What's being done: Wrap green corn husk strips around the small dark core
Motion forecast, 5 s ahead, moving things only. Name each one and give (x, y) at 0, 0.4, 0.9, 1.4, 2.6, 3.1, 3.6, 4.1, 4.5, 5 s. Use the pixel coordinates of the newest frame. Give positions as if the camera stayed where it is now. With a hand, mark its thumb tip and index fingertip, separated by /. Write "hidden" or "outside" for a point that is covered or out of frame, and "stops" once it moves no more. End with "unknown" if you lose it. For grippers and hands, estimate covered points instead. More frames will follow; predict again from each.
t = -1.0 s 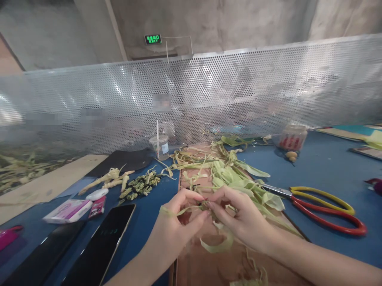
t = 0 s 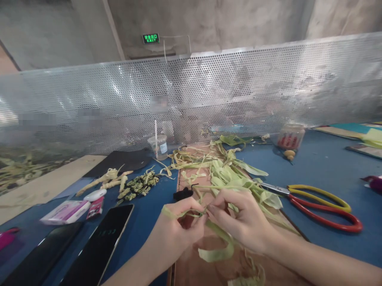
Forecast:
small dark core with green corn husk strips: (204, 211) (205, 209) (203, 206) (203, 203) (198, 203) (198, 202) (200, 203) (201, 205) (201, 204) (200, 199)
left hand: (204, 218)/(204, 224) (209, 217)/(206, 207) (204, 205)/(201, 213) (206, 209)/(205, 213) (198, 202)/(193, 204) (199, 203)/(195, 202) (200, 205)/(199, 200) (204, 206)/(208, 195) (203, 205)/(204, 196) (197, 203)/(201, 204)
right hand: (213, 210)/(218, 222) (214, 202)/(220, 212) (208, 205)/(202, 203) (208, 196)/(208, 199) (203, 207)/(198, 199) (205, 206)/(198, 200) (204, 216)/(195, 194) (205, 221)/(196, 193) (200, 212)/(193, 197) (203, 193)/(199, 201)

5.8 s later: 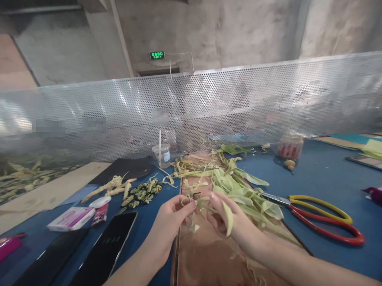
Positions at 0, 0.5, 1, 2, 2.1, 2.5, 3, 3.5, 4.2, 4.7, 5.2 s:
small dark core with green corn husk strips: (201, 205) (198, 208) (202, 219) (204, 217) (202, 215) (197, 209) (203, 211) stops
left hand: (197, 202)/(194, 210) (193, 201)/(193, 211) (205, 226)/(206, 239) (205, 220)/(202, 228) (202, 215)/(201, 223) (189, 202)/(191, 204) (202, 210)/(203, 220) (203, 216)/(204, 222) (202, 218)/(204, 223) (206, 217)/(206, 227) (204, 211)/(210, 222)
right hand: (211, 193)/(206, 204) (204, 212)/(211, 224) (209, 213)/(198, 215) (211, 198)/(207, 205) (214, 191)/(208, 185) (215, 216)/(206, 215) (217, 201)/(213, 214) (209, 211)/(217, 221) (215, 212)/(224, 219) (206, 213)/(212, 224) (205, 209)/(214, 215)

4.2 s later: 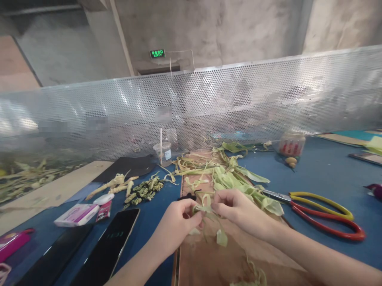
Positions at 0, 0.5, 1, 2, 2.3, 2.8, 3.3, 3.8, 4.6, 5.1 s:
small dark core with green corn husk strips: (205, 208) (202, 209) (204, 208) (198, 202) (197, 205) (190, 204) (199, 206) (199, 209) stops
left hand: (203, 213)/(205, 219) (207, 213)/(206, 222) (205, 207)/(210, 217) (191, 190)/(196, 205) (187, 187)/(193, 196) (165, 180)/(172, 192) (185, 188)/(183, 202) (193, 195)/(185, 200) (202, 200)/(200, 206) (192, 191)/(192, 201)
right hand: (215, 208)/(224, 214) (207, 208)/(213, 219) (205, 204)/(214, 211) (209, 211)/(196, 192) (213, 221)/(196, 190) (219, 223)/(199, 187) (206, 225)/(196, 194) (205, 215)/(205, 211) (204, 211)/(203, 207) (204, 211)/(206, 209)

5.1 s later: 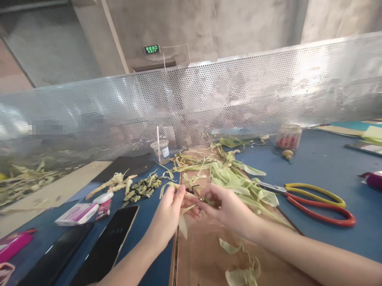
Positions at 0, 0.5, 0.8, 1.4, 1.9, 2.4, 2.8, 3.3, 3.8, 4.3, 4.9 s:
left hand: (187, 186)/(188, 196) (202, 200)/(204, 197) (199, 197)/(202, 196) (201, 198)/(201, 206) (197, 194)/(200, 199) (197, 196)/(198, 203) (198, 201)/(198, 193) (200, 202)/(198, 186) (198, 199)/(197, 188) (194, 193)/(196, 195) (199, 196)/(201, 194)
right hand: (200, 205)/(201, 203) (201, 209)/(197, 200) (205, 198)/(194, 200) (208, 194)/(205, 198) (201, 211)/(198, 195) (205, 206)/(195, 196) (201, 212)/(195, 208) (202, 211)/(198, 207) (206, 203)/(203, 201) (207, 196)/(195, 196) (209, 203)/(202, 203)

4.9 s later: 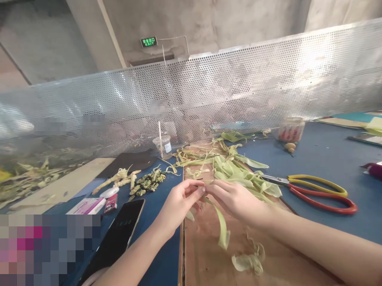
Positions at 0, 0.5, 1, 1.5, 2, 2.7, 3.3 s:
small dark core with green corn husk strips: (205, 195) (203, 197) (204, 196) (208, 180) (206, 179) (203, 178) (197, 183)
left hand: (204, 188)/(206, 186) (208, 198)/(208, 188) (207, 196)/(209, 186) (207, 172)/(206, 165) (201, 170)/(206, 169) (198, 166)/(204, 164) (192, 171)/(197, 168)
right hand: (214, 194)/(206, 194) (217, 194)/(206, 196) (214, 196)/(208, 198) (211, 185)/(206, 177) (239, 240)/(237, 225) (212, 186)/(209, 176) (206, 191)/(199, 189)

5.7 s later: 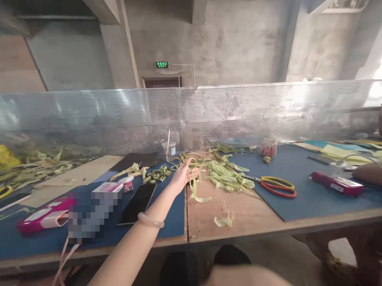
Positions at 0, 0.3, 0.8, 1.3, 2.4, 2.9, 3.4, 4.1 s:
left hand: (188, 161)/(191, 159) (191, 161)/(194, 157) (192, 162)/(193, 156) (194, 166)/(195, 165) (195, 170)/(196, 169) stops

